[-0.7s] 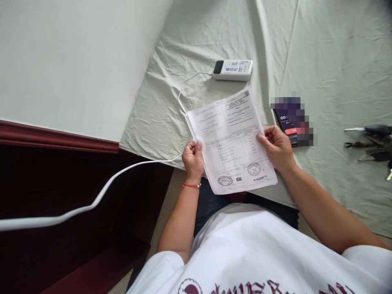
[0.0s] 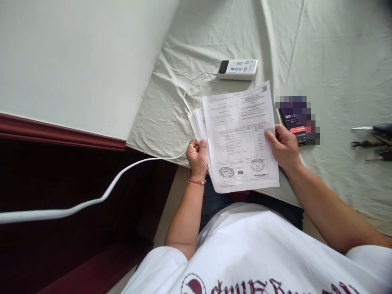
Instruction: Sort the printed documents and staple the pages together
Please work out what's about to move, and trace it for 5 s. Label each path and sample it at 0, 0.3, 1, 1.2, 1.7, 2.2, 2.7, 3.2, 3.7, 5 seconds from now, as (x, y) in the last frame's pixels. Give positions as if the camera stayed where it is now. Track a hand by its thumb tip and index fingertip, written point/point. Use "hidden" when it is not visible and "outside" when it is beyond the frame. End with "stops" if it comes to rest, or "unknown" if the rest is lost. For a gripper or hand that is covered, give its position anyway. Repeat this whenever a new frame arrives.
stack of printed documents: (239, 139) (239, 139) (241, 139) (242, 139) (241, 140) (246, 138) (249, 133) (248, 137) stops
left hand: (204, 138)/(201, 144) (201, 138)/(201, 145) (203, 139)/(194, 138) (203, 139)/(200, 141) (205, 140)/(204, 145) (202, 140)/(200, 144) (203, 138)/(195, 141) (202, 141)/(202, 141) (200, 139)/(194, 141) (201, 140)/(194, 138)
right hand: (264, 131)/(266, 134) (263, 133)/(262, 134) (265, 133)/(264, 131) (267, 132)/(265, 130) (266, 132)/(265, 131) (269, 129)/(269, 127) (274, 130)/(271, 125) (269, 131)/(267, 124) stops

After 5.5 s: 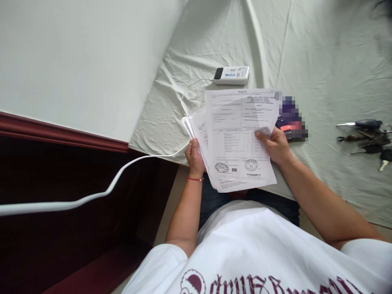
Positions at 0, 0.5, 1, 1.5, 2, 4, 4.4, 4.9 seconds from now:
left hand: (194, 139)/(202, 141) (199, 138)/(200, 143) (199, 138)/(199, 144) (198, 140)/(197, 139) (202, 139)/(188, 133) (199, 139)/(198, 133) stops
right hand: (255, 133)/(253, 127) (259, 127)/(260, 128) (255, 130)/(256, 134) (258, 129)/(256, 129) (258, 129)/(256, 127) (258, 130)/(256, 129) (259, 129)/(257, 128) (259, 128)/(260, 136)

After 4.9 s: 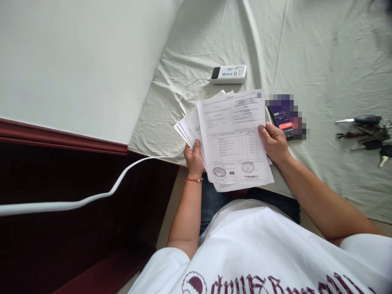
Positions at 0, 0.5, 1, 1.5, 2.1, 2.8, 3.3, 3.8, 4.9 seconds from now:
stack of printed documents: (232, 140) (232, 145) (233, 146) (233, 147) (218, 134) (214, 124) (212, 123) (217, 150) (242, 166)
left hand: (198, 139)/(197, 134) (198, 140)/(197, 135) (195, 140)/(202, 137) (211, 144)/(208, 138) (204, 149)/(202, 138) (201, 155)/(186, 131) (209, 162)/(199, 144) (208, 165)/(201, 153) (207, 145)/(215, 143)
right hand: (257, 126)/(259, 135) (253, 129)/(256, 135) (255, 128)/(258, 135) (252, 131)/(252, 133) (244, 146)/(242, 142) (240, 147)/(235, 131) (241, 151)/(233, 134) unknown

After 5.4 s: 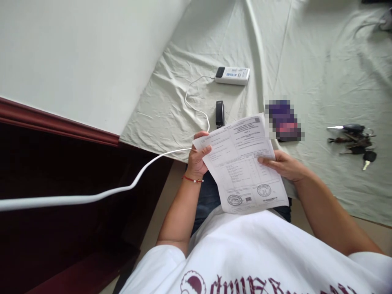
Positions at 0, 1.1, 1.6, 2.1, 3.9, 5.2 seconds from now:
stack of printed documents: (243, 163) (247, 166) (248, 161) (250, 161) hidden (221, 137)
white charging cable: (163, 154) (162, 148) (166, 142) (176, 134) (165, 150) (146, 145)
left hand: (213, 146)/(208, 133) (208, 139)/(201, 133) (209, 132)/(202, 121) (212, 110)/(212, 111) (207, 122)/(208, 124) (198, 134)/(197, 132)
right hand: (258, 161)/(253, 164) (258, 147)/(257, 150) (260, 143)/(257, 145) (262, 142)/(257, 145) unknown

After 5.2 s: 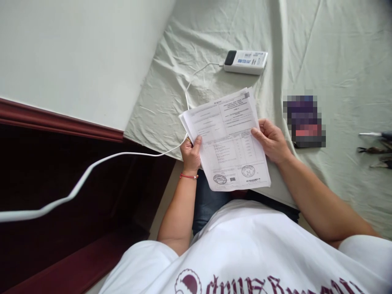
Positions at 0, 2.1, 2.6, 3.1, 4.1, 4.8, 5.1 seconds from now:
stack of printed documents: (228, 140) (232, 136) (231, 137) (232, 137) stops
right hand: (252, 129)/(251, 130) (260, 123)/(257, 121) (257, 125)/(253, 123) (260, 124)/(255, 122) (260, 123)/(256, 123) (265, 122)/(257, 119) (263, 122)/(256, 119)

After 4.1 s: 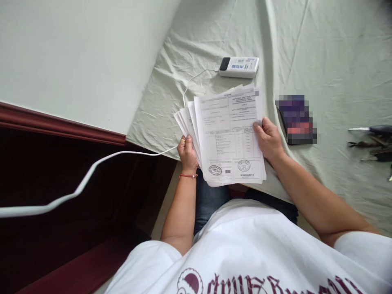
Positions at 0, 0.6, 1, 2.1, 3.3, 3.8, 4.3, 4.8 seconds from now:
right hand: (253, 122)/(250, 123) (257, 120)/(251, 119) (255, 121)/(250, 119) (252, 122)/(250, 122) (250, 123)/(252, 128) (254, 121)/(251, 123) (247, 127)/(246, 134) (248, 126)/(239, 123)

